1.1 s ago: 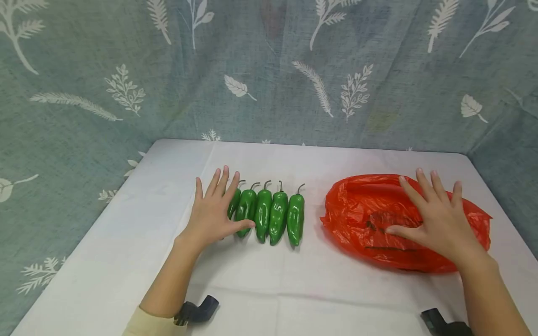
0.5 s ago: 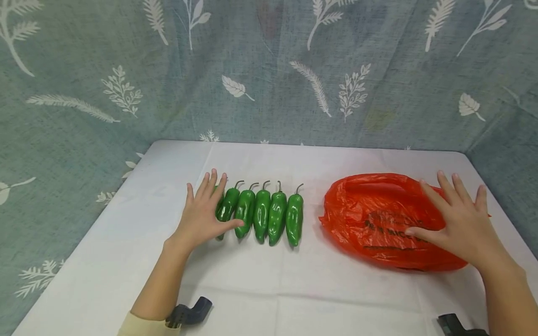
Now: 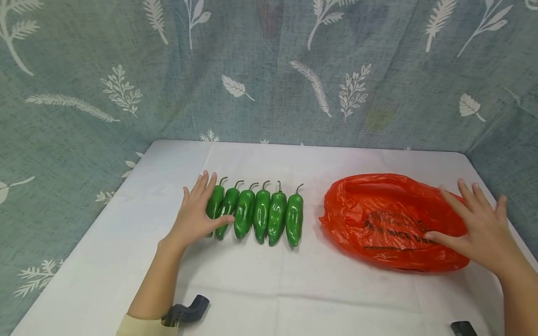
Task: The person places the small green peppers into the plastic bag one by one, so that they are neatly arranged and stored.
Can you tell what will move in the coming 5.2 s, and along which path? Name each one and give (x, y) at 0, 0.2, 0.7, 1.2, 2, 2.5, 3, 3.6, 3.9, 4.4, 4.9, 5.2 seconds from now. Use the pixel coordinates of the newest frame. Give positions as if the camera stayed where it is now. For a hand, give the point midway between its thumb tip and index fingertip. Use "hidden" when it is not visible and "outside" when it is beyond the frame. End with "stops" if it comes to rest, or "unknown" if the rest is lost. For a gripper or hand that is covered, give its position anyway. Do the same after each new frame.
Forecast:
small green pepper: (214, 206) (214, 206) (214, 206) (214, 206) (211, 206) (208, 202) (205, 198) (207, 191) (213, 186) (228, 179) (244, 176) (257, 173)
left hand: (216, 196) (212, 193) (208, 193) (206, 196) (206, 197) (202, 198) (199, 197) (202, 189) (208, 185) (222, 178) (238, 175) (252, 172)
right hand: (420, 210) (425, 211) (434, 217) (432, 221) (428, 223) stops

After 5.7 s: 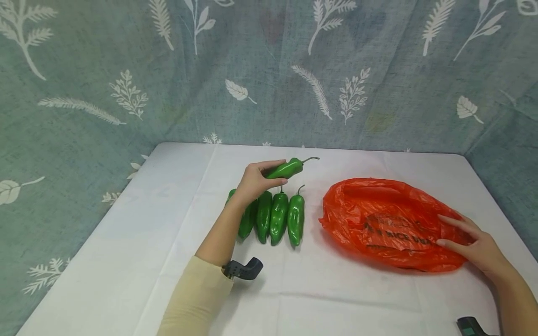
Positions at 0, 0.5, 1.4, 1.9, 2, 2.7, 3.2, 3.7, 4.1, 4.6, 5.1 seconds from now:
small green pepper: (282, 171) (309, 169) (359, 171) (383, 182) (383, 185) (382, 198) stops
left hand: (277, 171) (302, 169) (350, 171) (372, 182) (373, 184) (369, 195) (373, 194) (376, 191) (375, 196) (362, 197) (348, 197)

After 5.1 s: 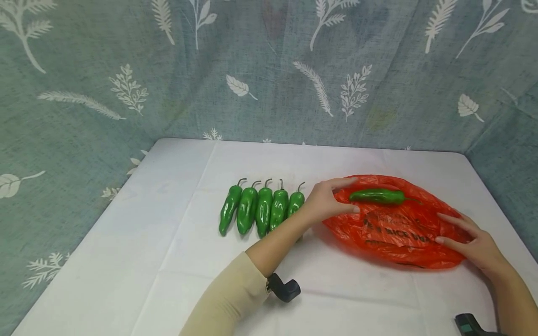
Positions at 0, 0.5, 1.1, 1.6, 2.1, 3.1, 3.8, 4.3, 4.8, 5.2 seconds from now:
left hand: (349, 194) (331, 192) (305, 194) (286, 193) (270, 192) (240, 189) (227, 193) (223, 192) stops

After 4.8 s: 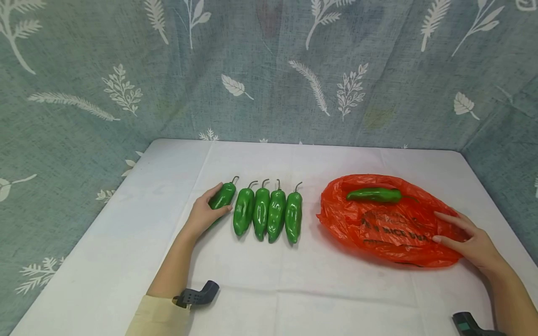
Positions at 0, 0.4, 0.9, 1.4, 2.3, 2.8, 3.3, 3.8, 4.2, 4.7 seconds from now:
small green pepper: (220, 201) (220, 200) (221, 192) (232, 185) (256, 181) (276, 180) (296, 184) (312, 184) (329, 189) (352, 193)
left hand: (217, 194) (216, 194) (218, 186) (229, 182) (254, 176) (273, 177) (294, 182) (310, 184) (327, 188) (349, 194)

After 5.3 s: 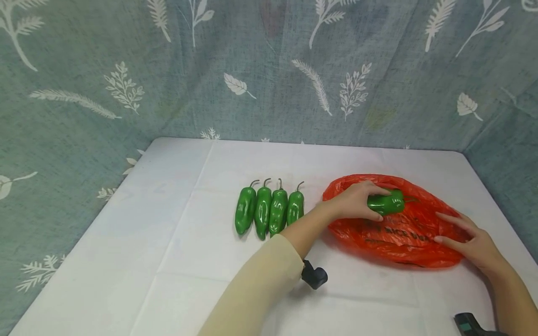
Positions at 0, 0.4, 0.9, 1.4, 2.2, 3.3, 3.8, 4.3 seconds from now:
left hand: (376, 206) (376, 209) (378, 209) (374, 204) (374, 207) (361, 198) (346, 191) (325, 184)

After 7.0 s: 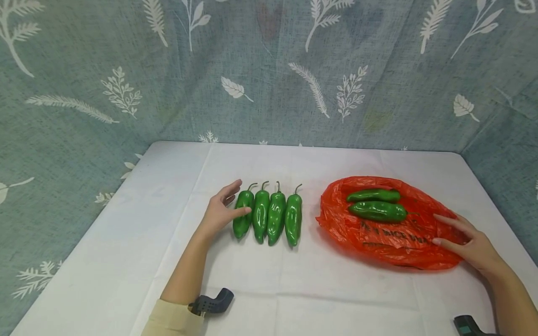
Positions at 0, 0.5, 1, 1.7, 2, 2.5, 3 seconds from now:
small green pepper: (243, 213) (242, 213) (238, 210) (237, 208) (234, 205) (236, 202) (241, 195)

